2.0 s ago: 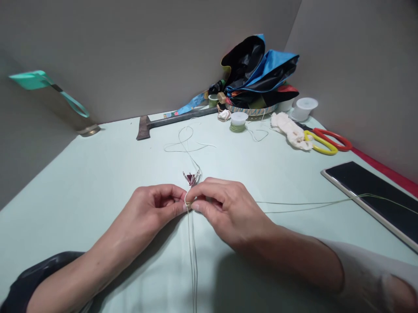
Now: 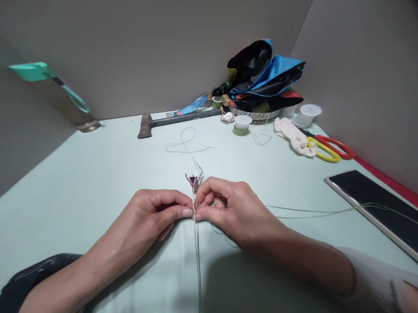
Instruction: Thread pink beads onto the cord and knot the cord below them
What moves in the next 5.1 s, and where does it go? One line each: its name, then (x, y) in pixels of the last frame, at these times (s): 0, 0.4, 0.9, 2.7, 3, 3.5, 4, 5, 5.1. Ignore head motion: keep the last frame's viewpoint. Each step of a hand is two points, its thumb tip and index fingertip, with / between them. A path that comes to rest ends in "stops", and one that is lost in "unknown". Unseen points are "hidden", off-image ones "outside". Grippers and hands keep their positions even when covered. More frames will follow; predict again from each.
left hand: (191, 206)/(192, 218) (193, 207)/(193, 221) (195, 211)/(190, 220) (196, 205)/(192, 214) (194, 209)/(186, 218) (193, 201)/(187, 201) (198, 198)/(189, 198) (197, 199)/(190, 204) (197, 199)/(190, 205)
right hand: (195, 214)/(198, 209) (194, 216)/(196, 206) (192, 218)/(194, 202) (209, 213)/(203, 216) (209, 214)/(202, 213) (208, 214)/(203, 214) (207, 211)/(203, 213) (207, 211)/(202, 207) (207, 210)/(201, 206)

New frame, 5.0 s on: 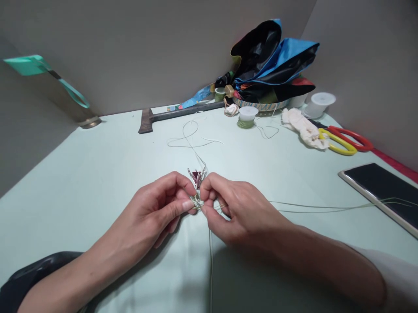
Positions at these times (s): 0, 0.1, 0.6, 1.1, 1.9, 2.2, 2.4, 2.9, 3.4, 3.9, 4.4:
left hand: (201, 195)/(194, 200) (201, 195)/(193, 201) (201, 198)/(193, 198) (197, 200)/(194, 198) (204, 198)/(199, 212) (198, 198)/(196, 208) (198, 198)/(196, 207) (196, 196)/(193, 203) (193, 198)/(192, 202) (201, 195)/(196, 207) (191, 189)/(189, 203)
right hand: (211, 208)/(206, 203) (212, 207)/(205, 203) (214, 206)/(205, 203) (215, 202)/(205, 201) (212, 202)/(201, 202) (211, 202)/(200, 200) (211, 204)/(199, 201) (206, 202)/(199, 201) (211, 199)/(199, 197) (206, 201)/(207, 211) (216, 189)/(218, 200)

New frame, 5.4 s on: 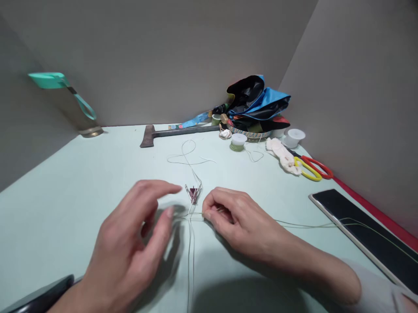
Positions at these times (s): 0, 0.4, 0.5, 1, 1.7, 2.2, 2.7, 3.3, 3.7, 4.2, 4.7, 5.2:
left hand: (173, 208)/(182, 196) (188, 219)/(194, 233) (186, 218)/(191, 234) (186, 223)/(195, 236) (180, 198)/(182, 214) (187, 208)/(182, 221) (186, 211)/(177, 224) (188, 215)/(188, 227) (190, 215)/(192, 221) (192, 214)/(198, 214) (191, 210)/(192, 201) (197, 212)/(192, 203)
right hand: (208, 211)/(208, 222) (206, 216)/(204, 228) (206, 216)/(204, 229) (187, 224)/(193, 228) (201, 208)/(202, 218) (202, 210)/(201, 219) (201, 213)/(190, 221) (199, 217)/(188, 224) (197, 217)/(185, 224) (197, 219)/(190, 231) (197, 220)/(194, 232) (198, 218)/(198, 232)

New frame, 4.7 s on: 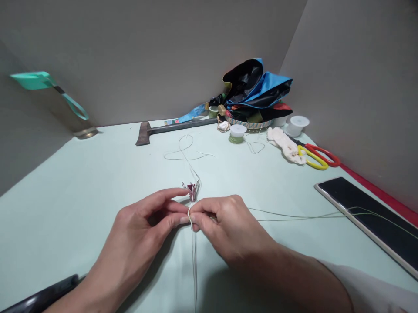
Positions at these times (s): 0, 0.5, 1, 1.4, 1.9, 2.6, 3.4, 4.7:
left hand: (187, 208)/(189, 198) (194, 210)/(189, 200) (198, 216)/(191, 209) (193, 207)/(189, 208) (187, 213)/(181, 213) (180, 210)/(175, 215) (179, 216)/(192, 193) (182, 229)/(180, 218)
right hand: (196, 217)/(192, 230) (197, 216)/(197, 230) (198, 220)/(196, 236) (197, 222)/(194, 234) (200, 227)/(196, 237) (202, 220)/(206, 229) (191, 221)/(203, 221) (190, 225)/(201, 224)

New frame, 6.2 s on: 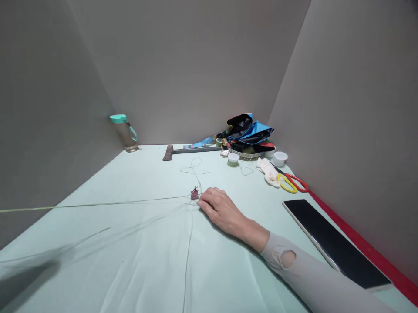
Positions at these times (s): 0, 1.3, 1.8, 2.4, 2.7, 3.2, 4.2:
light green cord: (189, 202) (202, 199) (202, 210) (203, 199) (204, 192) (203, 197) (191, 201)
right hand: (199, 201)/(201, 210) (220, 165)/(216, 184) (236, 189)/(235, 200) (250, 171)/(247, 181) (255, 169)/(256, 174) (251, 184)/(249, 192) (202, 207)/(202, 204)

